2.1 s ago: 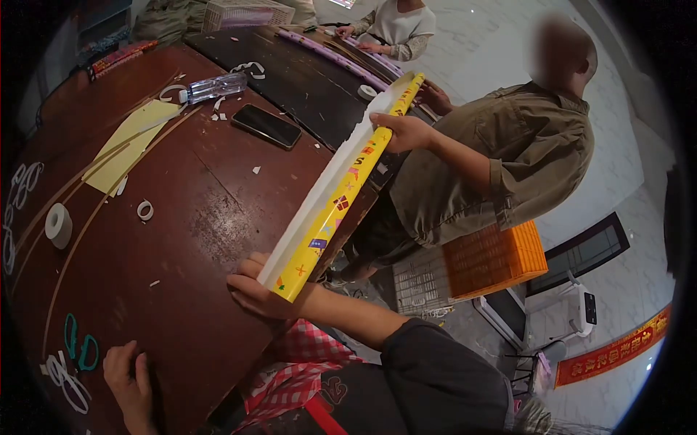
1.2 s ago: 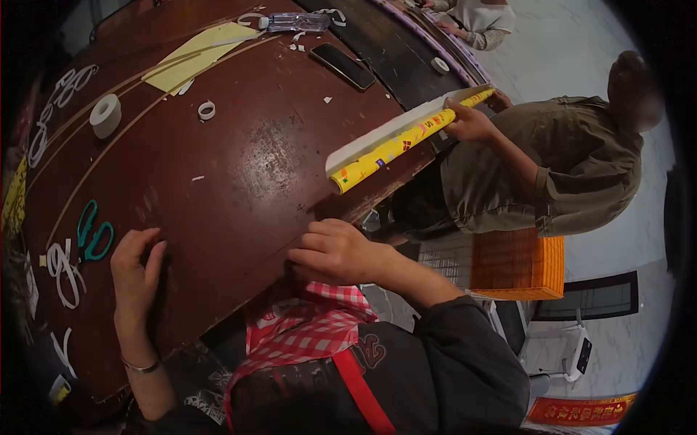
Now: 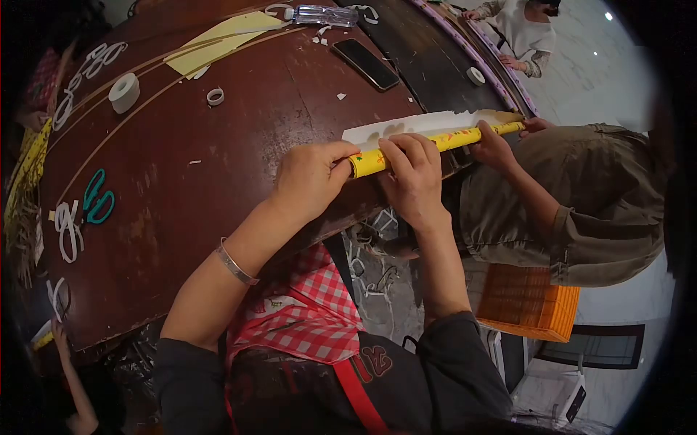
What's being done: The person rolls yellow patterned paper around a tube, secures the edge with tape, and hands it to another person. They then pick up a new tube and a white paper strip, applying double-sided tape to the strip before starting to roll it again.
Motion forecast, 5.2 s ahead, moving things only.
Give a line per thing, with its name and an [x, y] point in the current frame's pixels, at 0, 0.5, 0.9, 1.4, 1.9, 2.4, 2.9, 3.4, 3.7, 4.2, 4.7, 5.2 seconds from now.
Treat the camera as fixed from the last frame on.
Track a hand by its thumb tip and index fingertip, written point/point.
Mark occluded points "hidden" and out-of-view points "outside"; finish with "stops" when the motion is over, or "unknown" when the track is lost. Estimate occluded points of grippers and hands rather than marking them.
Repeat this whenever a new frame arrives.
yellow patterned paper tube: [438, 142] [436, 143] [431, 147] [398, 151] stops
left hand: [348, 164]/[354, 154] [348, 166]/[355, 160] [336, 177]/[342, 168] [269, 218]/[269, 198] [109, 277]/[107, 262] [115, 319]/[113, 303] [123, 252]/[121, 240] [114, 247]/[111, 238] stops
right hand: [387, 170]/[382, 140] [383, 173]/[380, 144] [377, 178]/[373, 153] [325, 172]/[321, 155] [198, 324]/[197, 316] [169, 354]/[167, 346] [165, 356]/[163, 345] stops

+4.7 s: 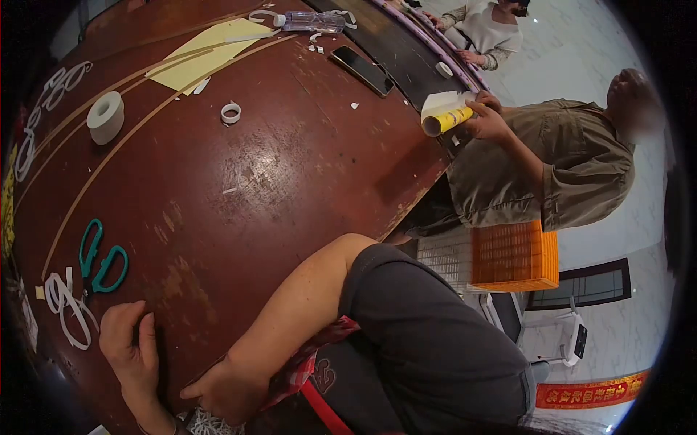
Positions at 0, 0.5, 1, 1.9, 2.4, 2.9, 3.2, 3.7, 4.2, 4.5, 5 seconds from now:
bunch of white paper strips: [68, 307] [68, 307] [68, 307] [68, 307] [68, 307] [59, 285] [41, 311] outside outside hidden hidden
left hand: [144, 317]/[137, 307] [143, 318]/[137, 308] [131, 315]/[127, 305] [121, 309]/[113, 301] [132, 362]/[114, 355] [82, 282]/[63, 268] [33, 320]/[34, 315] unknown
right hand: [241, 415]/[229, 408] [242, 412]/[228, 406] [241, 414]/[228, 405] [255, 410]/[247, 406] [247, 408]/[237, 410] [242, 402]/[229, 411] [245, 404]/[232, 410] [244, 415]/[231, 417] [243, 414]/[231, 417] [250, 405]/[241, 407] [243, 407]/[235, 407]

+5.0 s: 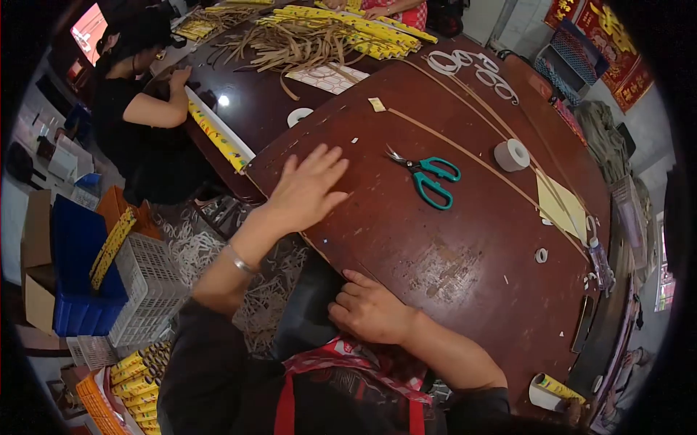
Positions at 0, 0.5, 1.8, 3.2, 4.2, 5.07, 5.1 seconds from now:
yellow patterned paper tube: hidden hidden hidden [109, 246] [121, 248] [113, 234] [110, 232]
left hand: [334, 192]/[332, 158] [375, 116]/[369, 101] [184, 296]/[186, 293] [158, 250]/[162, 249] [136, 237]/[139, 236] [177, 229]/[177, 225] [177, 229]/[178, 225]
right hand: [339, 318]/[341, 311] [340, 320]/[340, 314] [336, 285]/[318, 273] [266, 118]/[260, 109] [262, 132]/[263, 122] [268, 111]/[256, 104] [265, 108]/[256, 101]

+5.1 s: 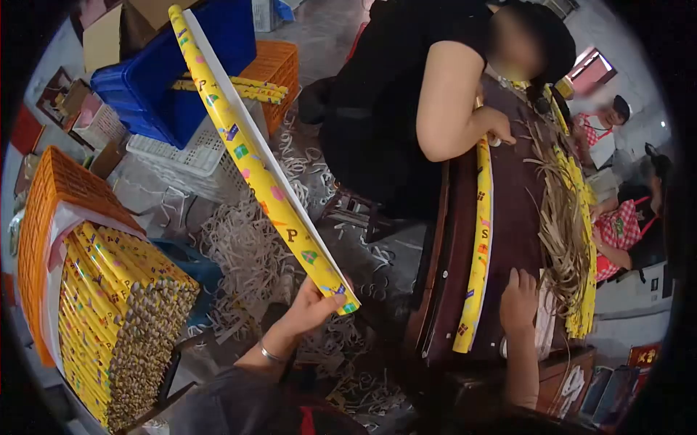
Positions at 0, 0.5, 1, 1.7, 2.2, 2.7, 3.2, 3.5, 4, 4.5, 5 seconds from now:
yellow patterned paper tube: [257, 172] hidden hidden outside outside outside outside outside outside outside outside
left hand: [341, 297]/[343, 283] outside outside outside outside outside outside [455, 433]/outside outside outside outside
right hand: [512, 287]/[517, 271] outside unknown

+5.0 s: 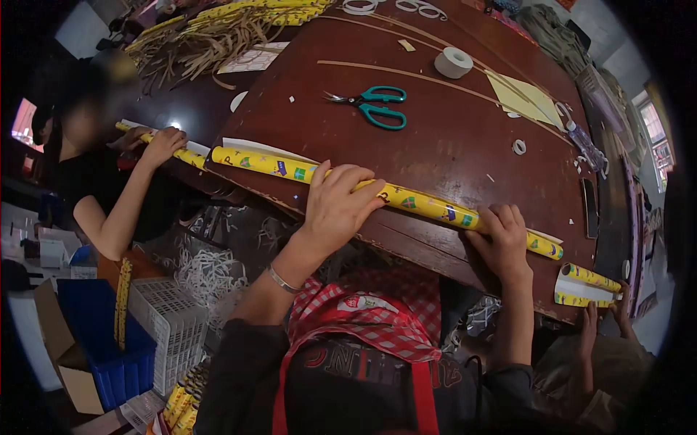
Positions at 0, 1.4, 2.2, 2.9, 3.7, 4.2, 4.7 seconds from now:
yellow patterned paper tube: [397, 197] [403, 209] [460, 232] [458, 215] [468, 217] [476, 219] [462, 213]
left hand: [379, 204]/[380, 184] [285, 203]/[275, 172] unknown
right hand: [471, 234]/[480, 211] [487, 241]/[495, 222] [490, 255]/[496, 240] [484, 238]/[492, 224] [493, 240]/[504, 224] stops

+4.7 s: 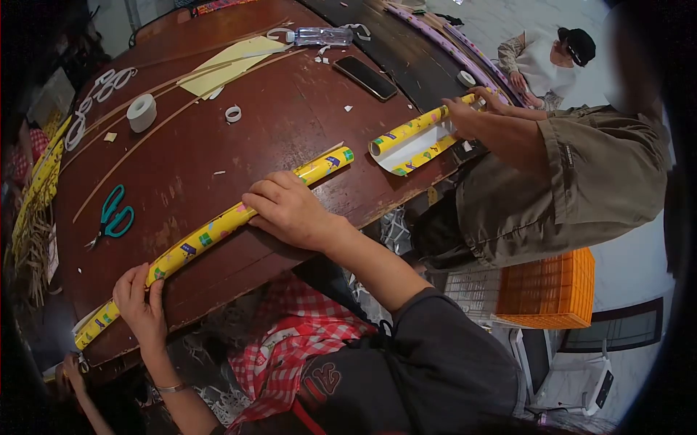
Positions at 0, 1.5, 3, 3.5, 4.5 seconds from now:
yellow patterned paper tube: [213, 232] [171, 257] [172, 257] [168, 258] [159, 266]
left hand: [155, 280]/[143, 265] [153, 279]/[141, 266] [168, 281]/[145, 268] [170, 281]/[148, 269] [134, 288]/[126, 280]
right hand: [254, 222]/[248, 202] [256, 216]/[243, 196] [266, 215]/[262, 192] [270, 218]/[260, 194] [230, 223]/[220, 207]

